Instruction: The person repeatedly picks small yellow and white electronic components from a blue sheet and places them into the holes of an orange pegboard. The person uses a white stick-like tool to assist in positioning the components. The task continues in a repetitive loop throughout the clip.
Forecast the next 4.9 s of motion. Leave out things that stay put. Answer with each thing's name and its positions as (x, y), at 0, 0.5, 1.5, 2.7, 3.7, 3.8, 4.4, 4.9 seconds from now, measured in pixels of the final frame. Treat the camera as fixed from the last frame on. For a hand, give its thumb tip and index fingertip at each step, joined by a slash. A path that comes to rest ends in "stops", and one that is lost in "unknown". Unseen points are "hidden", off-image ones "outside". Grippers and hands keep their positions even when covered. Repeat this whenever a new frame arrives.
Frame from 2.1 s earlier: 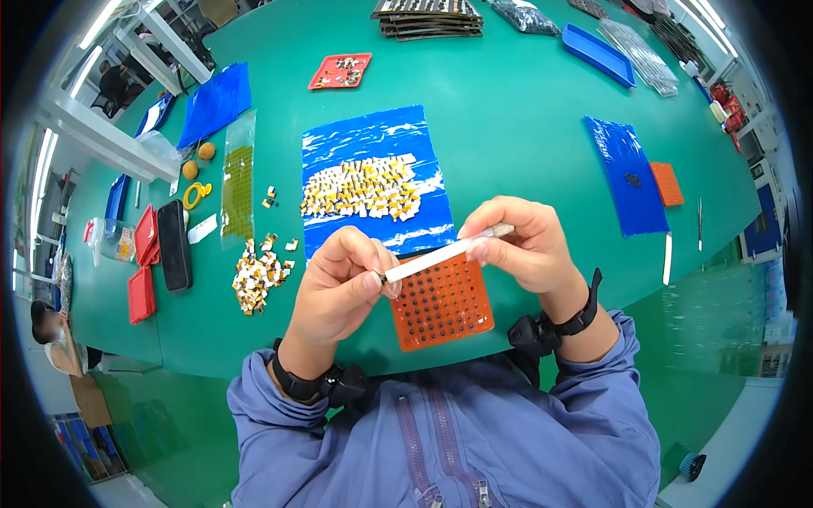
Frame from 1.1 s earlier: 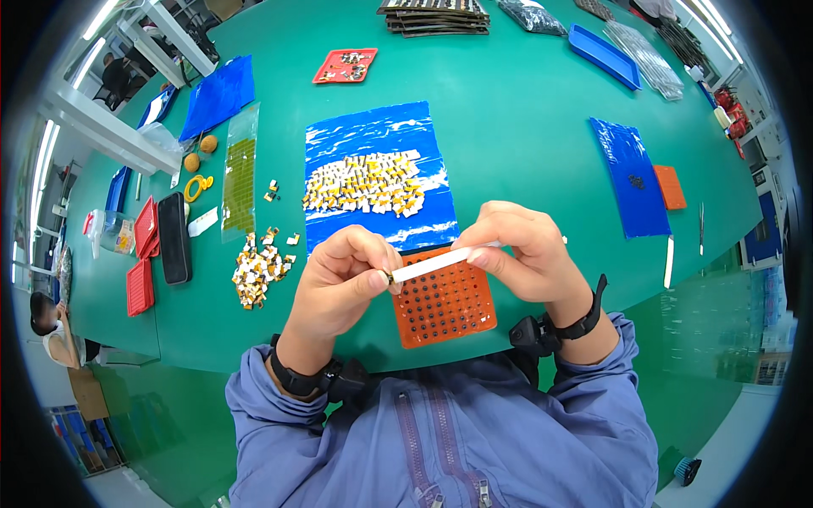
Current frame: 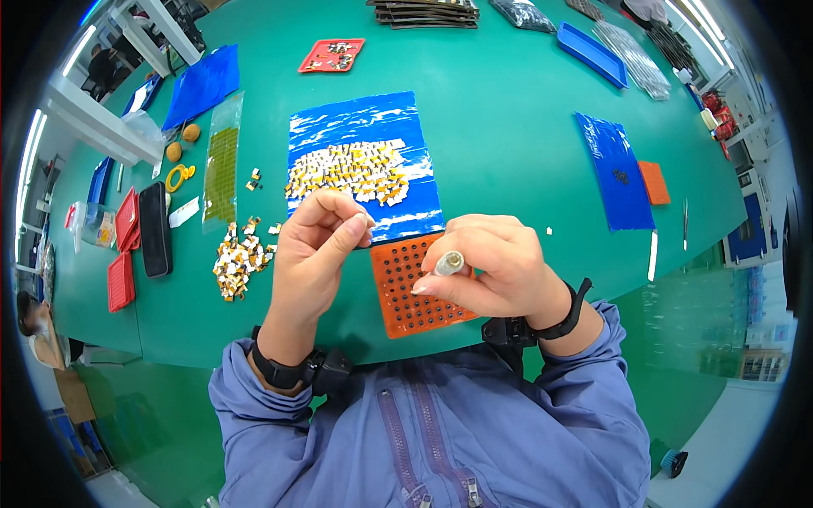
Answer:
white stick tool: (443, 269) (492, 224) (481, 217) (436, 240) (429, 249) (428, 251) stops
yellow and white component: (367, 218) (254, 222) hidden hidden hidden hidden hidden hidden
left hand: (356, 219)/(357, 214) (253, 232)/(248, 227) (328, 198)/(320, 186) (348, 260)/(340, 255) (364, 269)/(355, 263) (366, 271)/(357, 265) stops
right hand: (423, 285)/(446, 269) (482, 224)/(491, 218) (471, 210)/(482, 215) (459, 248)/(456, 230) (451, 244)/(452, 234) (451, 245)/(453, 236) (449, 250)/(451, 240) (452, 250)/(446, 247)

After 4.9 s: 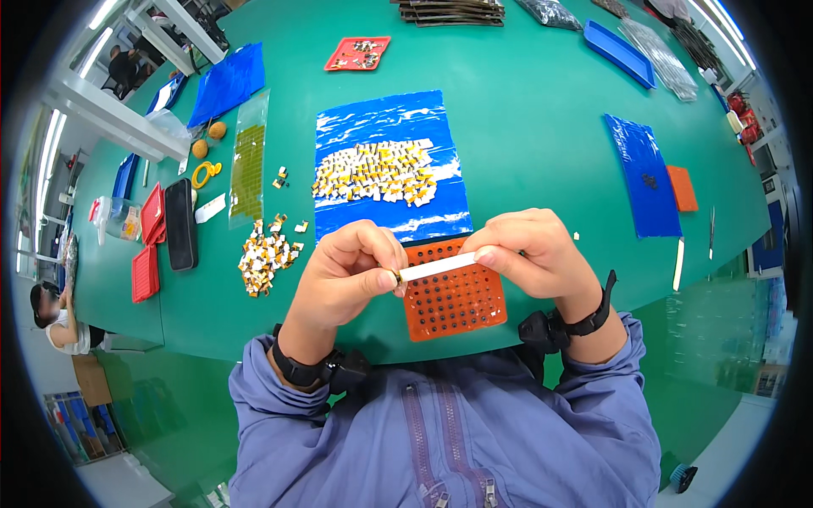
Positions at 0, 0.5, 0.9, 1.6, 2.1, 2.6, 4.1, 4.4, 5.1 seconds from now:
white stick tool: (453, 262) (471, 215) (486, 205) (471, 273) (479, 274) (507, 239) (445, 237) (448, 245) (444, 250)
left hand: (393, 279)/(385, 270) (311, 228)/(304, 224) (364, 200)/(361, 187) (374, 215)/(374, 202) (397, 236)/(394, 228) (372, 198)/(372, 196) (367, 253)/(367, 246) (371, 264)/(368, 258) (372, 266)/(369, 259)
right hand: (478, 254)/(473, 251) (489, 225)/(487, 211) (496, 222)/(494, 208) (448, 297)/(467, 276) (456, 292)/(481, 265) (519, 228)/(518, 219) (470, 231)/(468, 223) (468, 243)/(469, 229) (469, 246)/(468, 233)

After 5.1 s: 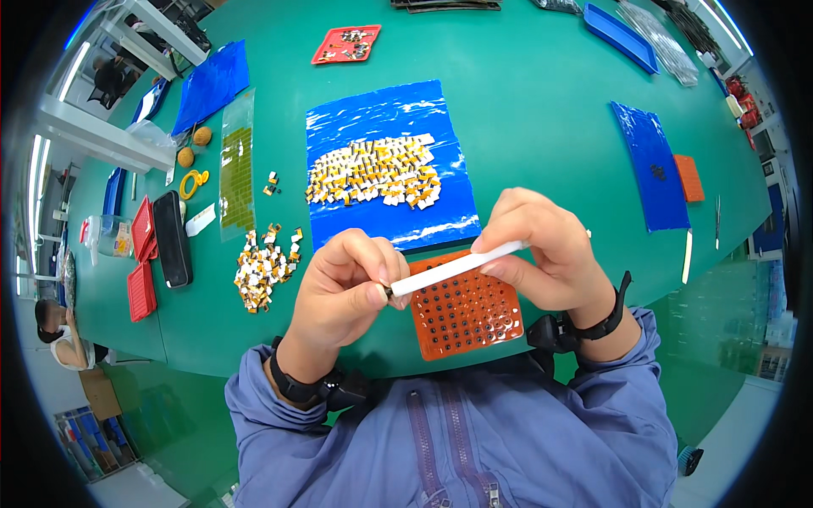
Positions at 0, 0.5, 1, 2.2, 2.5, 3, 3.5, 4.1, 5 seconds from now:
white stick tool: (457, 267) (454, 260) (495, 280) (511, 238) (513, 237) (495, 232) (464, 251) (460, 253) (459, 261)
yellow and white component: (387, 291) (385, 273) (352, 225) hidden hidden hidden hidden hidden hidden
yellow and white component: hidden hidden hidden hidden hidden (363, 196) (381, 281) (382, 286) (385, 290)
left hand: (379, 292)/(375, 283) (376, 274)/(371, 266) (344, 230)/(334, 220) (348, 196)/(338, 195) (358, 202)/(354, 203) (356, 203)/(355, 199) (366, 276)/(365, 266) (377, 287)/(368, 272) (380, 290)/(370, 276)
right hand: (484, 261)/(483, 248) (486, 260)/(483, 244) (465, 293)/(489, 283) (496, 236)/(515, 236) (498, 233)/(516, 233) (503, 237)/(507, 225) (491, 253)/(488, 233) (488, 249)/(483, 236) (484, 260)/(480, 248)

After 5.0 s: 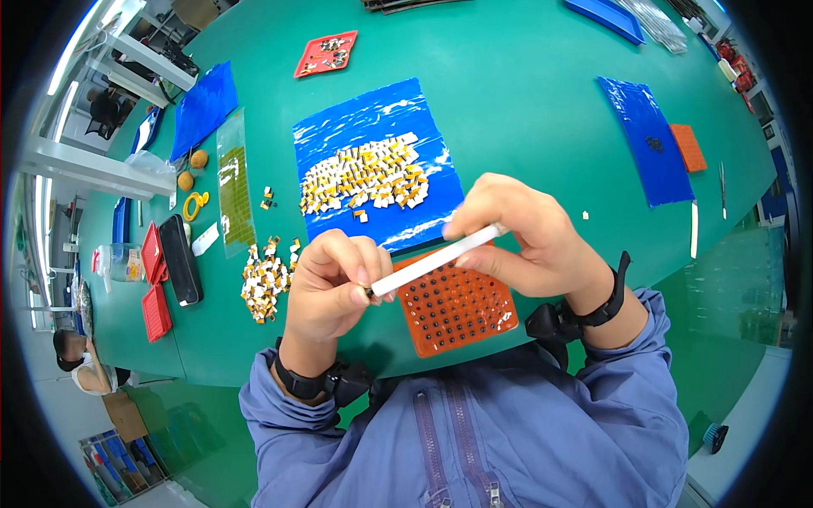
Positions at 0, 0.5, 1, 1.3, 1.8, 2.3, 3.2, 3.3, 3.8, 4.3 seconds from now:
white stick tool: (440, 258) (438, 260) (439, 262) (445, 240) (466, 259) (491, 242) (450, 240) (447, 242) (444, 250) (444, 253)
yellow and white component: (368, 292) (371, 289) (374, 286) (364, 249) (356, 228) hidden hidden hidden hidden hidden
yellow and white component: (361, 216) (361, 216) (361, 216) (361, 216) (361, 216) (361, 216) (364, 268) (364, 273) (374, 284) (372, 288)
left hand: (363, 293)/(354, 280) (362, 292)/(352, 280) (367, 283)/(359, 274) (357, 247)/(349, 243) (346, 236)/(340, 228) (305, 243)/(300, 231) (348, 258)/(346, 250) (346, 273)/(348, 257) (365, 283)/(357, 274) (365, 287)/(356, 278)
right hand: (465, 254)/(460, 242) (460, 255)/(459, 241) (467, 255)/(461, 252) (464, 246)/(463, 234) (436, 274)/(458, 265) (459, 265)/(486, 245) (474, 246)/(471, 227) (471, 249)/(464, 229) (468, 237)/(464, 230) (468, 251)/(466, 232)

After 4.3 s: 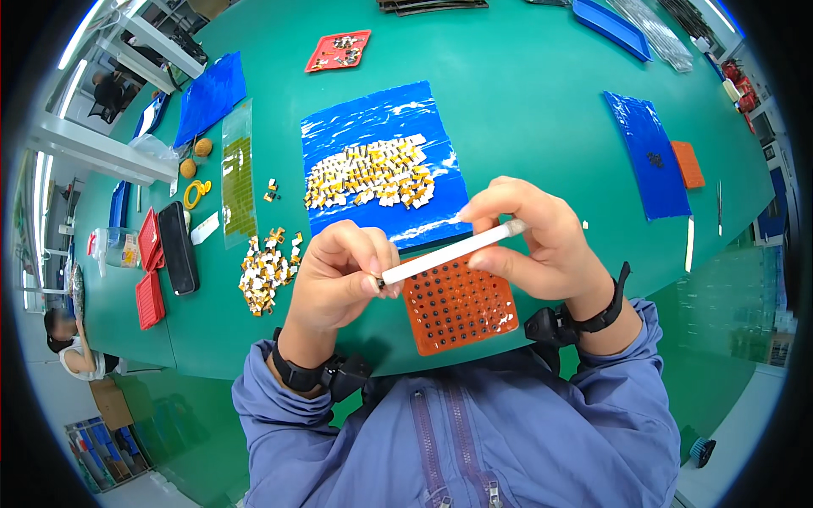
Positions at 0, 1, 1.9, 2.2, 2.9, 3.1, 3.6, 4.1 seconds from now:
white stick tool: (452, 251) (450, 252) (486, 320) (515, 259) (507, 238) (501, 231) (455, 243) (450, 246)
yellow and white component: (380, 282) (379, 267) (371, 224) hidden hidden hidden hidden hidden
yellow and white component: hidden hidden hidden hidden hidden (357, 194) (377, 274) (380, 278)
left hand: (373, 281)/(364, 271) (373, 267)/(364, 259) (360, 224)/(357, 217) (282, 228)/(277, 227) (341, 197)/(332, 194) (353, 200)/(347, 199) (365, 274)/(361, 260) (369, 274)/(362, 264)
right hand: (475, 251)/(475, 233) (476, 247)/(474, 240) (462, 337)/(481, 312) (495, 274)/(512, 259) (489, 238)/(514, 237) (498, 239)/(505, 225) (481, 246)/(477, 226) (479, 238)/(470, 229)

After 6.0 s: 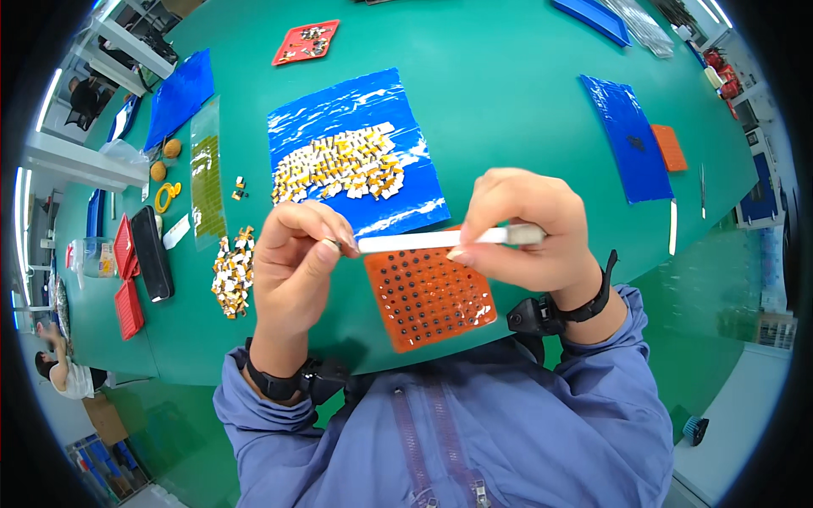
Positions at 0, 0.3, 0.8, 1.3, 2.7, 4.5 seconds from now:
white stick tool: (450, 239) (498, 305) (494, 313) (500, 294) (424, 247) (417, 255)
yellow and white component: (334, 243) (334, 226) (238, 192) hidden hidden hidden
left hand: (334, 242)/(323, 238) (329, 228)/(324, 224) (229, 198)/(229, 185) (288, 201)/(283, 189) (331, 291)/(325, 275) (341, 283)/(331, 274)
right hand: (458, 254)/(464, 235) (464, 329)/(478, 297) (461, 339)/(482, 313) (477, 317)/(495, 290) (454, 248)/(448, 228) (445, 255)/(441, 237)

